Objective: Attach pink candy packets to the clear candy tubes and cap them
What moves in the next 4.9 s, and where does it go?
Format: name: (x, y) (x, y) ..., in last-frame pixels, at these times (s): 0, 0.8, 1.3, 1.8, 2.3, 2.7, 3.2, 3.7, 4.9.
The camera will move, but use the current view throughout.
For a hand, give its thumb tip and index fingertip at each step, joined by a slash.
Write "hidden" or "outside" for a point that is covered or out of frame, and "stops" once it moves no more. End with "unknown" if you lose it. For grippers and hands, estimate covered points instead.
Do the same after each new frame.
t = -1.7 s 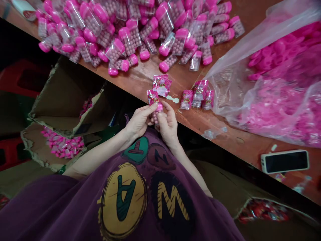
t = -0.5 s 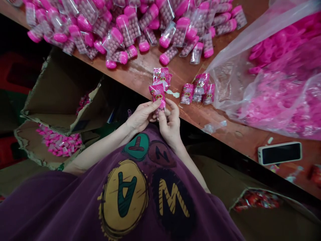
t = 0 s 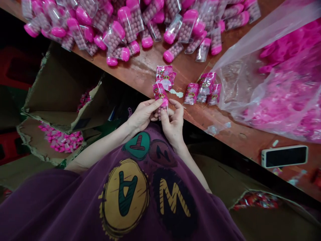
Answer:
clear candy tube with pink cap: (163, 108) (165, 107) (161, 110) (162, 109) (162, 112) (163, 109) (155, 110) (159, 111) (158, 114)
pink printed packet sleeve: (160, 92) (160, 91) (158, 95) (156, 94) (155, 95) (156, 94) (149, 94) (154, 91) (151, 99)
left hand: (166, 97)/(162, 106) (169, 98)/(165, 106) (164, 93)/(160, 107) (161, 98)/(158, 104) (163, 102)/(161, 106) (163, 101)/(161, 107) (156, 98)/(155, 102) (160, 99)/(160, 99) (154, 93)/(154, 106)
right hand: (161, 110)/(168, 101) (166, 106)/(170, 104) (161, 111)/(165, 105) (159, 110)/(162, 101) (157, 113)/(161, 105) (160, 111)/(165, 102) (153, 113)/(157, 103) (153, 114)/(155, 103) (161, 112)/(159, 102)

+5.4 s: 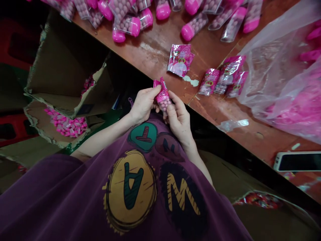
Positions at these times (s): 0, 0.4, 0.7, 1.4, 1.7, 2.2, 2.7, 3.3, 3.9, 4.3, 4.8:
clear candy tube with pink cap: (164, 104) (167, 98) (160, 88) (172, 112) (175, 110) (171, 102) (167, 101) (167, 101) (167, 104) stops
pink printed packet sleeve: (160, 88) (155, 80) (145, 72) (168, 95) (172, 92) (169, 85) (164, 82) (163, 85) (163, 87) stops
left hand: (165, 79)/(163, 94) (160, 69)/(163, 77) (156, 56)/(153, 71) (177, 90)/(172, 98) (182, 95)/(180, 104) (179, 94)/(177, 101) (171, 88)/(171, 94) (170, 86)/(169, 94) (171, 95)/(170, 99) (170, 94)/(171, 99) (170, 97)/(170, 100)
right hand: (168, 105)/(167, 91) (173, 93)/(165, 88) (152, 96)/(154, 80) (167, 115)/(173, 93) (172, 114)/(184, 96) (170, 104)/(178, 87) (167, 105)/(174, 89) (165, 107)/(172, 90) (163, 108)/(171, 91) (169, 105)/(173, 91) (166, 104)/(169, 93)

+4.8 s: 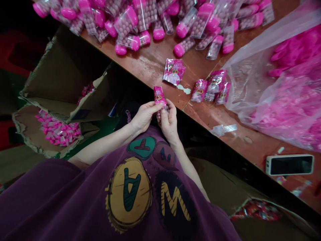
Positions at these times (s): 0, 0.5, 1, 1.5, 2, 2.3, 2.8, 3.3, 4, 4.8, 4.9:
clear candy tube with pink cap: (161, 110) (161, 110) (162, 110) (163, 110) (161, 111) (161, 109) (164, 110) (165, 112) (170, 108) (176, 101) (179, 100)
pink printed packet sleeve: (159, 94) (158, 95) (158, 94) (163, 94) (157, 95) (156, 93) (162, 95) (163, 94) (164, 96) (179, 79) (183, 75)
left hand: (165, 102)/(165, 105) (166, 100)/(163, 107) (164, 97)/(164, 102) (172, 103)/(169, 107) (165, 98)/(162, 101) (159, 89)/(159, 99) (166, 98)/(165, 105) (165, 98)/(165, 104) (171, 104)/(168, 109) (191, 89)/(183, 98) (194, 87)/(185, 99)

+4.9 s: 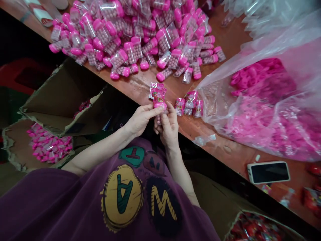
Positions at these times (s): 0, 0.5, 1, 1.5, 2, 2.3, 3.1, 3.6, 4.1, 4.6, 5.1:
clear candy tube with pink cap: (160, 114) (167, 103) (174, 98) (173, 102) (167, 111) (166, 114) (164, 118) (161, 120) (162, 121) (156, 121) (151, 124)
pink printed packet sleeve: (159, 96) (165, 86) (169, 78) (169, 86) (165, 97) (164, 100) (161, 105) (159, 106) (159, 108) (154, 107) (151, 110)
left hand: (166, 104)/(163, 113) (173, 91)/(170, 102) (178, 82)/(177, 90) (177, 91)/(174, 99) (175, 104)/(172, 111) (170, 106)/(169, 110) (169, 114)/(167, 119) (165, 110)/(164, 117) (167, 114)/(165, 118) (155, 100)/(153, 108) (151, 100)/(153, 105)
right hand: (161, 113)/(164, 101) (167, 104)/(172, 90) (175, 99)/(180, 84) (168, 106)/(175, 93) (165, 114)/(170, 101) (164, 116)/(171, 105) (162, 121)/(168, 112) (156, 126)/(167, 116) (158, 125)/(166, 114) (154, 122)/(156, 116) (148, 127)/(149, 117)

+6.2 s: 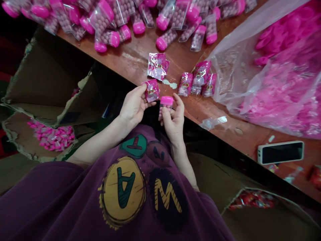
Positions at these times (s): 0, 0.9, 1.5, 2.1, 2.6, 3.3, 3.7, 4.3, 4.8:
clear candy tube with pink cap: (165, 107) (174, 110) (167, 109) (166, 108) (162, 107) (161, 107) (163, 107) (161, 104) (159, 101)
left hand: (150, 80)/(152, 85) (152, 80)/(152, 88) (149, 81)/(154, 89) (146, 81)/(153, 88) (150, 81)/(155, 90) (162, 86)/(165, 93) (166, 90)/(168, 95) (165, 84)/(166, 92) (161, 88)/(162, 95)
right hand: (163, 108)/(172, 94) (170, 109)/(174, 110) (168, 112)/(164, 99) (159, 114)/(171, 100) (154, 115)/(167, 99) (160, 112)/(163, 97) (157, 114)/(165, 98) (159, 112)/(164, 100) (156, 107)/(163, 98)

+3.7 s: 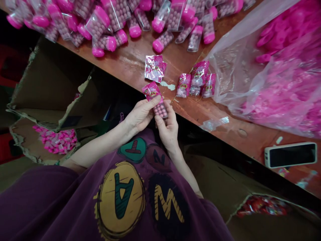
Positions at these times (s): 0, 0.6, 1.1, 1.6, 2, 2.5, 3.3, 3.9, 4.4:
clear candy tube with pink cap: (160, 108) (158, 106) (156, 103) (153, 103) (152, 106) (153, 106) (153, 107) (148, 107) (150, 106)
pink printed packet sleeve: (151, 91) (151, 87) (149, 88) (145, 86) (145, 89) (146, 88) (150, 89) (143, 91) (145, 91)
left hand: (163, 92)/(165, 97) (161, 86)/(163, 94) (158, 90)/(159, 97) (155, 85)/(157, 93) (155, 91)/(154, 98) (154, 97)/(158, 100) (158, 98)/(158, 103) (149, 88)/(152, 95) (145, 86)/(152, 94)
right hand: (155, 116)/(162, 100) (157, 114)/(161, 102) (153, 109)/(160, 99) (151, 109)/(157, 101) (148, 113)/(156, 101) (153, 110)/(157, 103) (150, 112)/(160, 98) (146, 114)/(153, 98) (148, 112)/(155, 98)

